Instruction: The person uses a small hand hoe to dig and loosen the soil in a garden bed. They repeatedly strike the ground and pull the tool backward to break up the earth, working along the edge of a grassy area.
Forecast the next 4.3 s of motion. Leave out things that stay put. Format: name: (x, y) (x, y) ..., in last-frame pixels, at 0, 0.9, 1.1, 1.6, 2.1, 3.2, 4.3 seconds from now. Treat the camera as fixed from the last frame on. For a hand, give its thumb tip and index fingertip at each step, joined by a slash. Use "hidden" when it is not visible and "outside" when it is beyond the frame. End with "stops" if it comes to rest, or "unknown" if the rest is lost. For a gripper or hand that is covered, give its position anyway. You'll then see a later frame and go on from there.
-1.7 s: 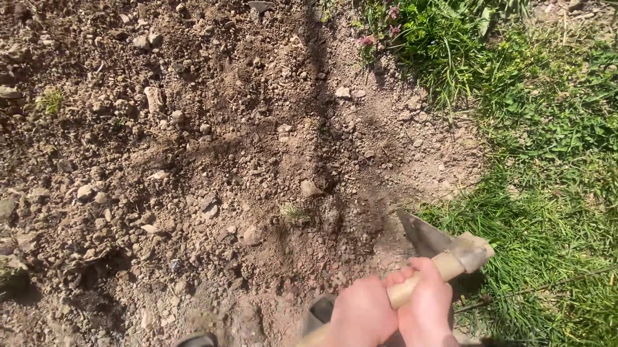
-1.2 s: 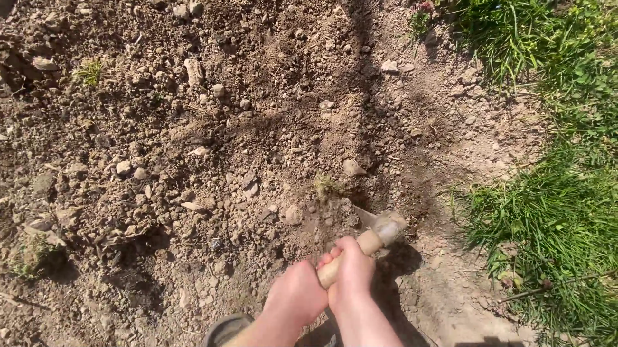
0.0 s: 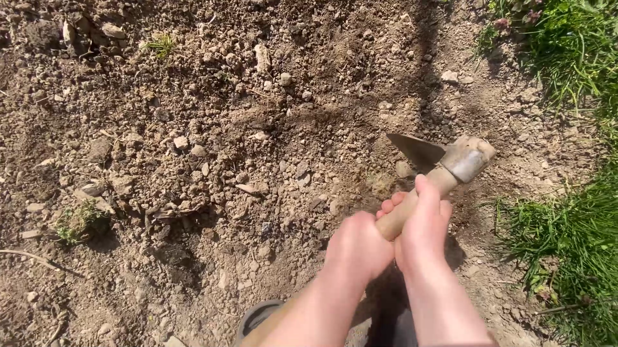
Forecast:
hoe with wooden handle and metal blade: (444, 176) (331, 150) (299, 198) (273, 177) (260, 222) (426, 203) (417, 273)
left hand: (405, 219)/(385, 242) (319, 225)/(314, 223) (287, 267)/(288, 273) (255, 238)/(259, 257) (251, 284)/(252, 296) (384, 276)/(373, 261) (373, 343)/(366, 334)
right hand: (420, 178)/(423, 193) (295, 180)/(302, 178) (272, 223)/(277, 221) (245, 205)/(255, 203) (243, 252)/(241, 252) (376, 214)/(383, 216) (424, 272)/(392, 291)

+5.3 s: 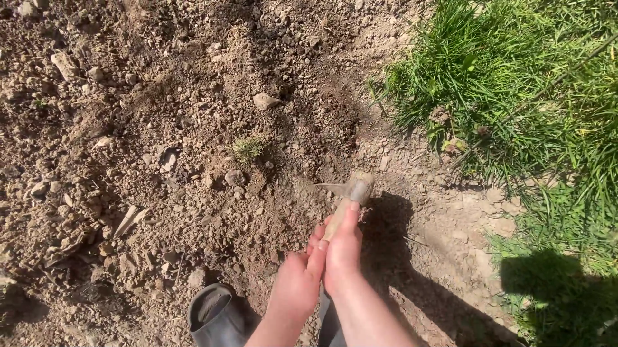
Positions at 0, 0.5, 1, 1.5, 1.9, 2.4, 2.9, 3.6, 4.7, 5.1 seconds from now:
hoe with wooden handle and metal blade: (350, 202) (453, 163) (408, 193) (420, 217) (394, 201) (340, 208) (343, 157) (287, 207) (145, 230) (148, 233)
left hand: (325, 242)/(327, 265) (416, 194)/(391, 222) (381, 225)/(362, 248) (398, 234)/(368, 252) (367, 237)/(344, 260) (315, 247)/(309, 276) (312, 207)/(315, 234) (255, 262)/(272, 273) (105, 306)/(158, 304) (107, 292)/(152, 300)
right hand: (356, 205)/(326, 222) (472, 163)/(421, 172) (423, 197)/(383, 205) (440, 224)/(399, 222) (413, 207)/(368, 213) (353, 211)/(317, 228) (362, 158)/(320, 179) (306, 197)/(284, 225) (172, 215)/(166, 245) (162, 221)/(175, 241)

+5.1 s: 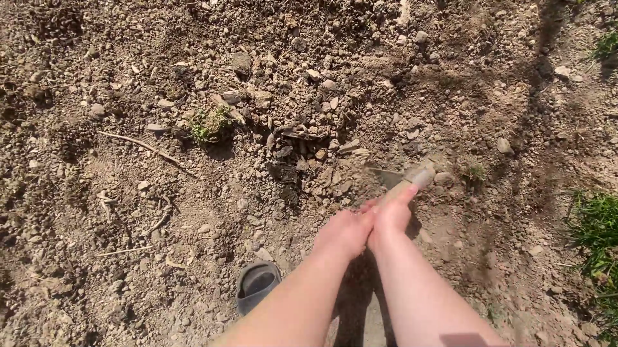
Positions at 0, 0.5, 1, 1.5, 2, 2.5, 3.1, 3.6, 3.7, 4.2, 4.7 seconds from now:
hoe with wooden handle and metal blade: (404, 185) (384, 155) (334, 181) (313, 190) (346, 98) (293, 109) (279, 4) (244, 108) (231, 96) (189, 66) (169, 92)
left hand: (380, 209)/(361, 229) (358, 191)/(349, 215) (308, 212)/(302, 236) (282, 223)/(277, 249) (315, 142)/(313, 176) (277, 133)/(289, 176) (255, 32)/(271, 81) (227, 138)/(249, 168) (223, 133)/(245, 169) (164, 92)/(194, 130) (152, 136)/(192, 169)
right hand: (414, 183)/(383, 196) (401, 153)/(365, 170) (348, 181)/(317, 193) (324, 191)/(293, 202) (359, 102)/(328, 121) (299, 109)/(285, 141) (296, 0)/(279, 40) (251, 101)/(238, 134) (239, 88)/(227, 120) (197, 58)/(202, 98) (177, 83)/(180, 120)

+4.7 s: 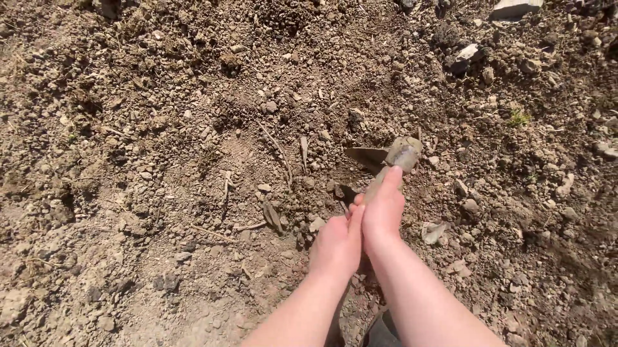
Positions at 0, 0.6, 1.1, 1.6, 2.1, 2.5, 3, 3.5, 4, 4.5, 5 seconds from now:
hoe with wooden handle and metal blade: (387, 170) (368, 227) (444, 171) (398, 236) (440, 212) (413, 240) (471, 234) (454, 242) (419, 219) (477, 186) (372, 257)
left hand: (362, 204)/(359, 238) (341, 259)/(339, 296) (408, 202)/(398, 237) (369, 269)/(366, 297) (417, 239)/(397, 264) (388, 269)/(379, 295) (456, 257)/(426, 280) (416, 266)/(406, 302) (394, 241)/(386, 283) (443, 212)/(428, 250) (341, 286)/(331, 330)
right hand: (400, 168)/(367, 187) (376, 228)/(345, 243) (457, 173)/(413, 186) (406, 240)/(378, 252) (451, 214)/(411, 221) (424, 243)/(388, 249) (479, 235)/(441, 243) (464, 248)/(425, 251) (423, 220)/(394, 224) (489, 188)/(439, 192) (376, 261)/(348, 272)

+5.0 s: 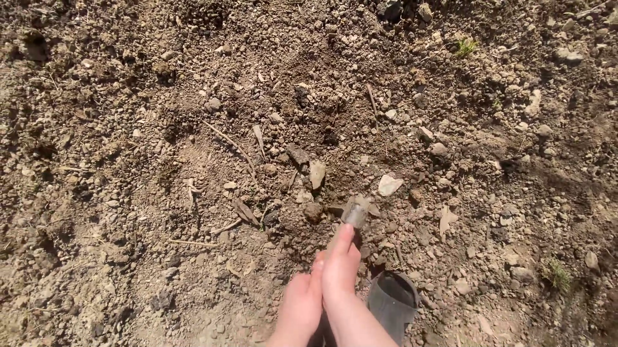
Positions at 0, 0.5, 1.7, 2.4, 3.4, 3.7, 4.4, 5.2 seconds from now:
hoe with wooden handle and metal blade: (348, 223) (447, 188) (468, 306) (548, 329) outside outside outside outside
left hand: (322, 259)/(321, 303) (408, 220)/(399, 262) (438, 330)/outside outside outside outside outside outside
right hand: (352, 225)/(328, 243) (459, 190)/(416, 203) (476, 312)/(440, 315) (565, 335)/(514, 324) outside outside outside outside

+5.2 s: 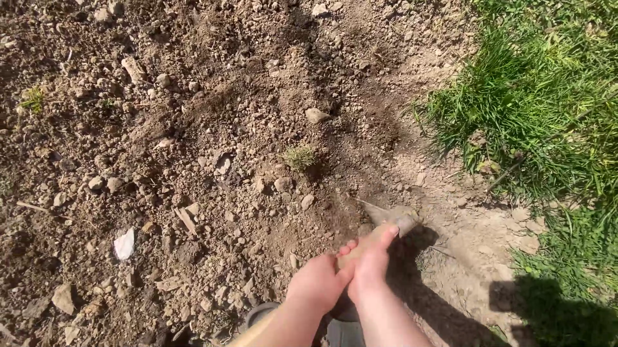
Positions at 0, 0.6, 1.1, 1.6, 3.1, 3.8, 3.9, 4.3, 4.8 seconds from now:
hoe with wooden handle and metal blade: (383, 230) (352, 290) (375, 298) (498, 275) (426, 246) (399, 270) (389, 285) (445, 253) (343, 305)
left hand: (354, 265)/(339, 276) (318, 334)/(309, 337) outside outside/(459, 325) (412, 309)/(401, 304) (389, 336)/(384, 331) outside/(366, 339) (409, 315)/(395, 312) outside/(332, 346)
right hand: (396, 229)/(362, 239) (317, 287)/(311, 314) (357, 310)/(336, 324) (489, 286)/(448, 297) (428, 251)/(410, 267) (392, 271)/(381, 294) (383, 289)/(372, 311) (444, 254)/(418, 267) (337, 309)/(327, 328)

